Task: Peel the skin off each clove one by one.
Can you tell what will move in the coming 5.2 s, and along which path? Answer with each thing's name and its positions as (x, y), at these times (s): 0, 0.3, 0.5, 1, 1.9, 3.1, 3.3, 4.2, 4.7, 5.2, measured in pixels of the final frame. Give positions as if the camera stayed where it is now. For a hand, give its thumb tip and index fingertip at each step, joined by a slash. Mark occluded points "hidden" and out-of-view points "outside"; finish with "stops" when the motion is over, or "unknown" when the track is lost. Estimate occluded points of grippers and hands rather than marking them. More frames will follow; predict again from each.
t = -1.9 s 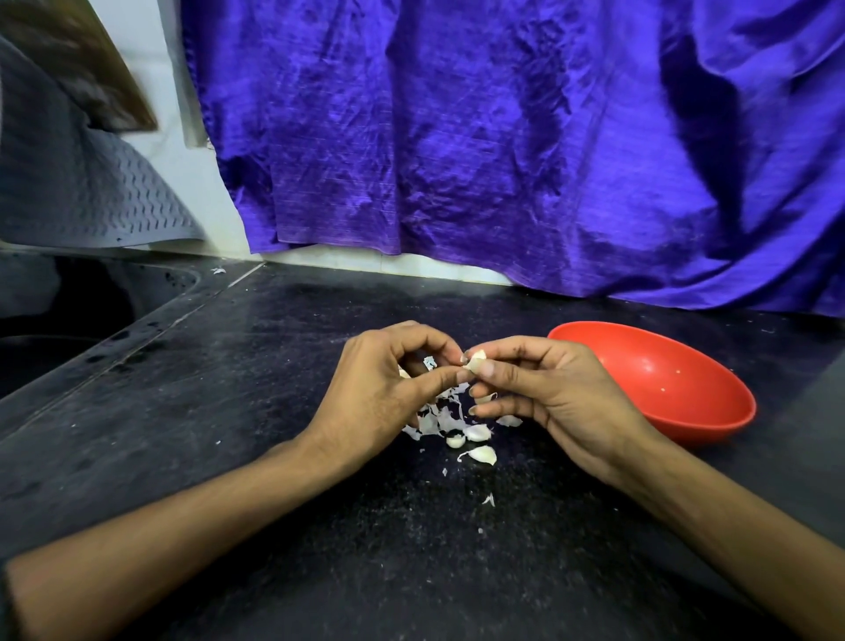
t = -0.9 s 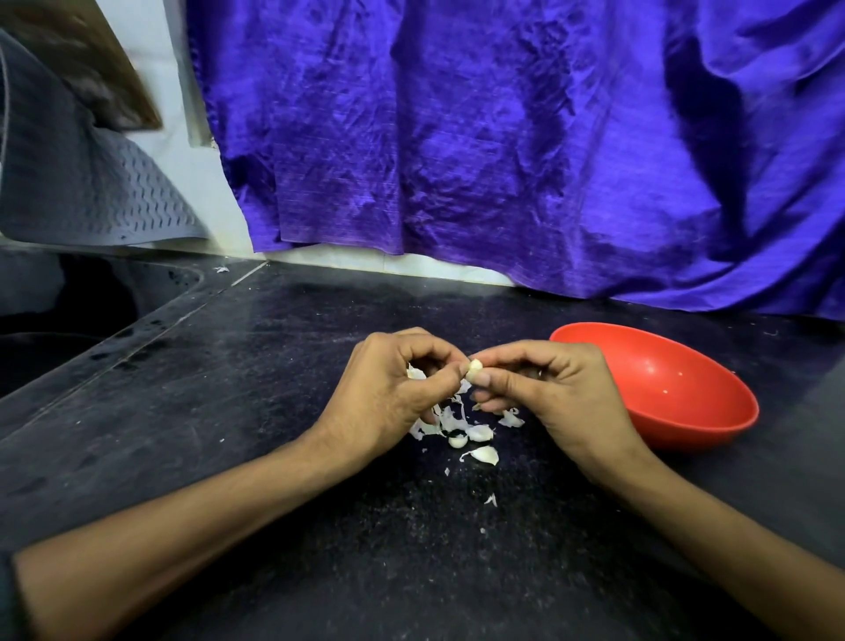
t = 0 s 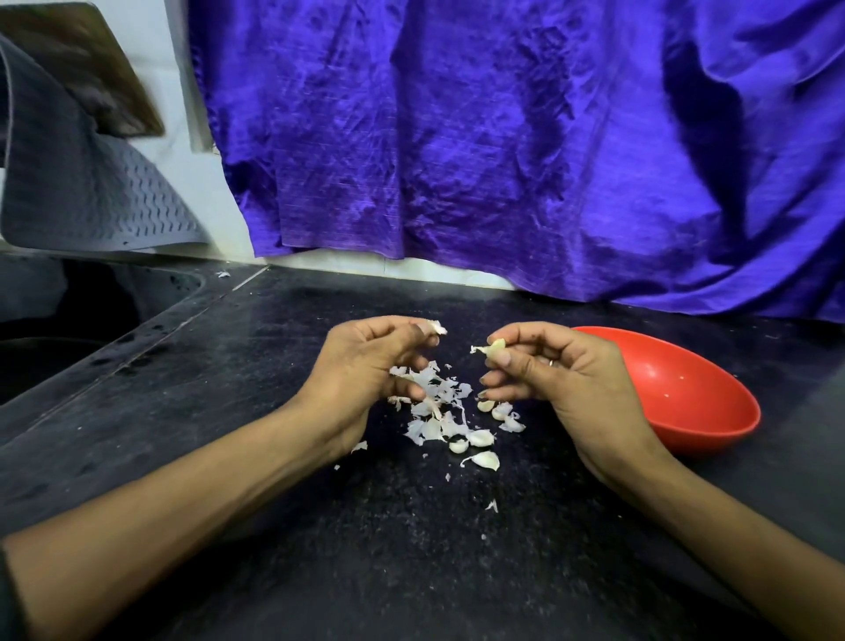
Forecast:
small pale garlic clove: (494, 348) (494, 348) (492, 350) (490, 354) (473, 370) (474, 365) (473, 367) (461, 364) (464, 381) (462, 361)
left hand: (429, 332)/(441, 336) (440, 340)/(440, 344) (450, 346)/(431, 352) (445, 338)/(426, 352) (464, 367)/(474, 370) (461, 363)/(471, 373) (477, 379)/(475, 372) (460, 374)/(467, 355) (463, 384)/(467, 370) (465, 383)/(470, 359)
right hand: (496, 357)/(490, 345) (492, 356)/(490, 344) (491, 359)/(489, 348) (488, 363)/(486, 350) (478, 377)/(469, 360) (483, 374)/(471, 359) (480, 373)/(471, 354) (480, 374)/(466, 370) (476, 379)/(468, 378) (491, 364)/(479, 367)

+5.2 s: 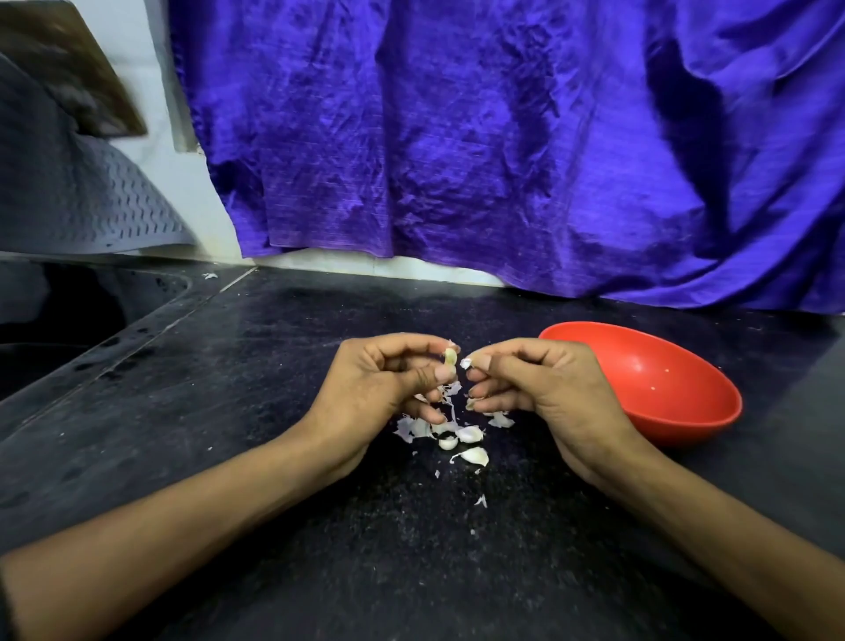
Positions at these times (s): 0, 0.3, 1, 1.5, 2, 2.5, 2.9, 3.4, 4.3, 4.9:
small pale garlic clove: (450, 358) (448, 354) (454, 366) (457, 373) (455, 354) (464, 362) (466, 363) (460, 372) (469, 362) (468, 373)
left hand: (453, 380)/(458, 357) (448, 374)/(455, 351) (453, 378)/(457, 351) (456, 384)/(462, 367) (458, 372)/(450, 362) (452, 366)/(463, 365) (453, 367)/(464, 366) (449, 370)/(457, 374) (447, 368)/(459, 357) (456, 369)/(460, 366)
right hand: (479, 360)/(467, 364) (477, 358)/(470, 364) (469, 361)/(460, 365) (466, 369)/(459, 371) (469, 366)/(458, 353) (467, 375)/(460, 353) (469, 375)/(460, 354) (459, 385)/(454, 367) (470, 379)/(454, 358) (470, 380)/(443, 377)

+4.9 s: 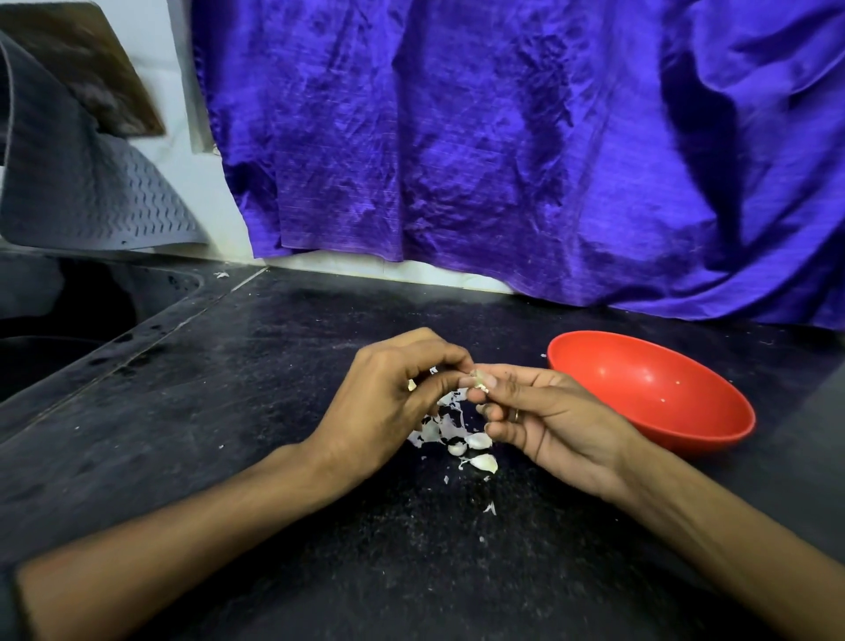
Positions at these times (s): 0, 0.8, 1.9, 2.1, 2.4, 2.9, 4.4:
small pale garlic clove: (479, 379) (489, 356) (474, 373) (473, 376) (470, 381) (484, 357) (475, 374)
left hand: (468, 375)/(472, 373) (461, 366)/(460, 371) (463, 367)/(473, 370) (462, 373)/(472, 374) (457, 371)/(466, 380) (450, 364)/(459, 372) (474, 378)/(463, 372)
right hand: (481, 387)/(454, 382) (492, 360)/(470, 348) (474, 382)/(473, 372) (473, 385)/(471, 377) (467, 386)/(466, 378) (486, 368)/(471, 341) (481, 384)/(452, 382)

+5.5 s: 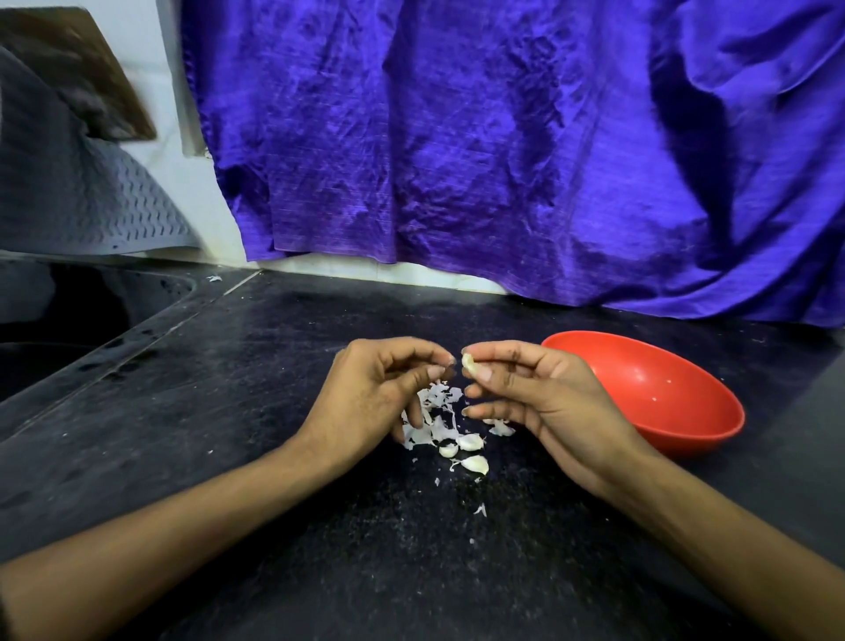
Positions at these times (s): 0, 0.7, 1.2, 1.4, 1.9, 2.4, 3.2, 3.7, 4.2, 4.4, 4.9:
small pale garlic clove: (469, 363) (466, 379) (468, 369) (472, 372) (468, 378) (469, 377) (477, 365) (472, 367) (463, 371) (461, 379) (468, 366)
left hand: (440, 368)/(451, 364) (457, 374)/(464, 377) (448, 377)/(454, 387) (450, 381)/(462, 378) (470, 397)/(470, 379) (462, 383)/(460, 379) (426, 370)/(441, 356) (438, 367)/(455, 361) (459, 371)/(468, 371) (454, 376)/(460, 380) (447, 369)/(454, 380)
right hand: (477, 376)/(461, 359) (463, 389)/(465, 383) (463, 383)/(456, 358) (468, 377)/(466, 364) (462, 386)/(466, 377) (465, 381)/(466, 372) (476, 374)/(464, 357) (473, 380)/(457, 356) (464, 387)/(463, 370) (461, 393)/(462, 380) (469, 379)/(457, 349)

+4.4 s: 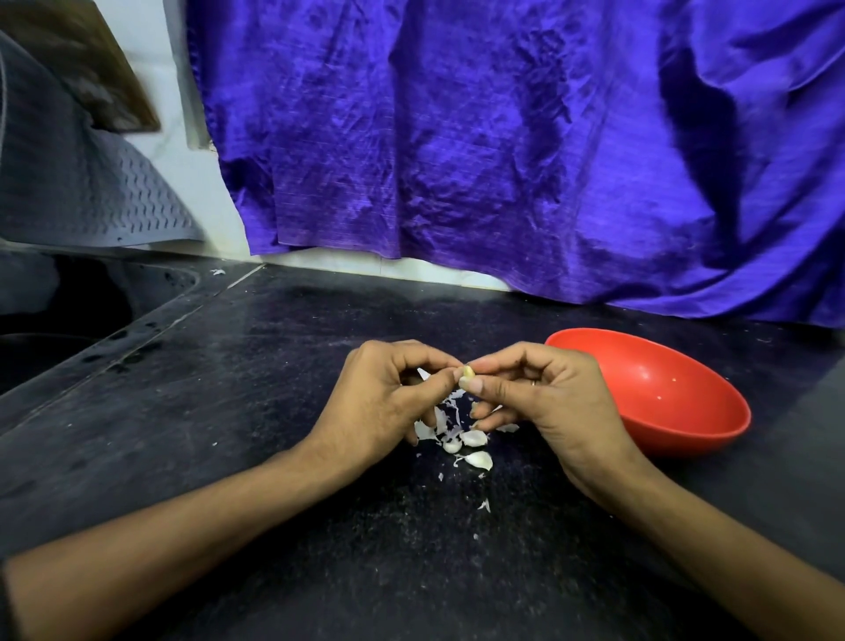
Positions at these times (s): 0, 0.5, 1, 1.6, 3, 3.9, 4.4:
small pale garlic clove: (466, 374) (474, 360) (484, 358) (469, 371) (466, 364) (460, 373) (468, 369)
left hand: (459, 371)/(465, 375) (452, 364)/(459, 375) (451, 356)/(438, 375) (461, 373)/(462, 369) (469, 365)/(465, 366) (457, 360)/(452, 374) (454, 371)/(458, 366)
right hand: (466, 388)/(467, 375) (475, 374)/(463, 344) (477, 368)/(462, 351) (471, 383)/(464, 361) (471, 379)/(454, 381) (467, 393)/(453, 382) (468, 382)/(465, 375)

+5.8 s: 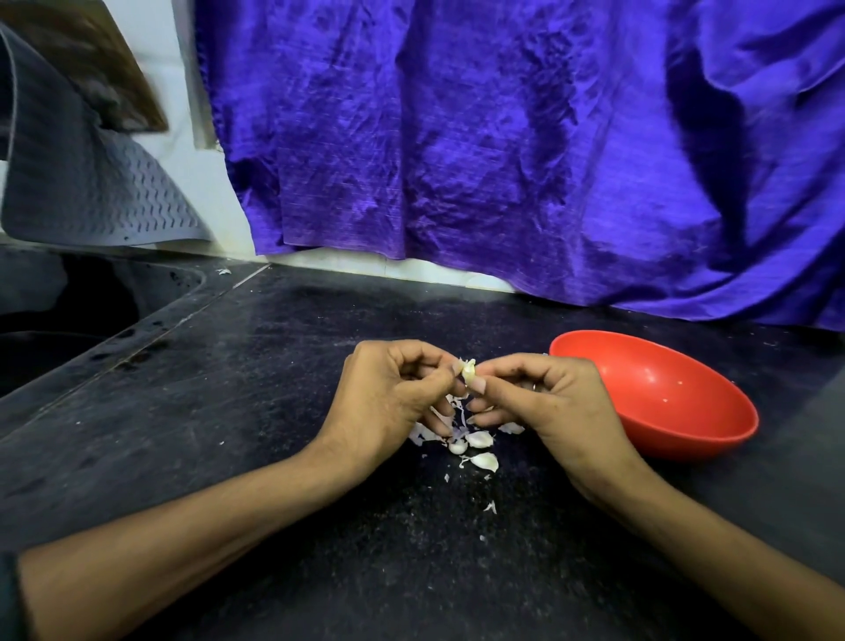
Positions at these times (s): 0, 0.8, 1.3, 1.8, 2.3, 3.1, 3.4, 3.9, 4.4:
left hand: (454, 367)/(464, 376) (469, 389)/(473, 372) (472, 393)/(478, 375) (470, 388)/(474, 374) (472, 386)/(472, 379) (451, 369)/(462, 368) (483, 399)/(477, 379) (464, 376)/(461, 376) (445, 374)/(457, 360)
right hand: (470, 383)/(467, 379) (472, 384)/(463, 387) (473, 390)/(469, 393) (477, 386)/(469, 390) (478, 379)/(469, 375) (490, 378)/(483, 352) (479, 389)/(484, 364) (488, 376)/(509, 352) (480, 383)/(503, 353)

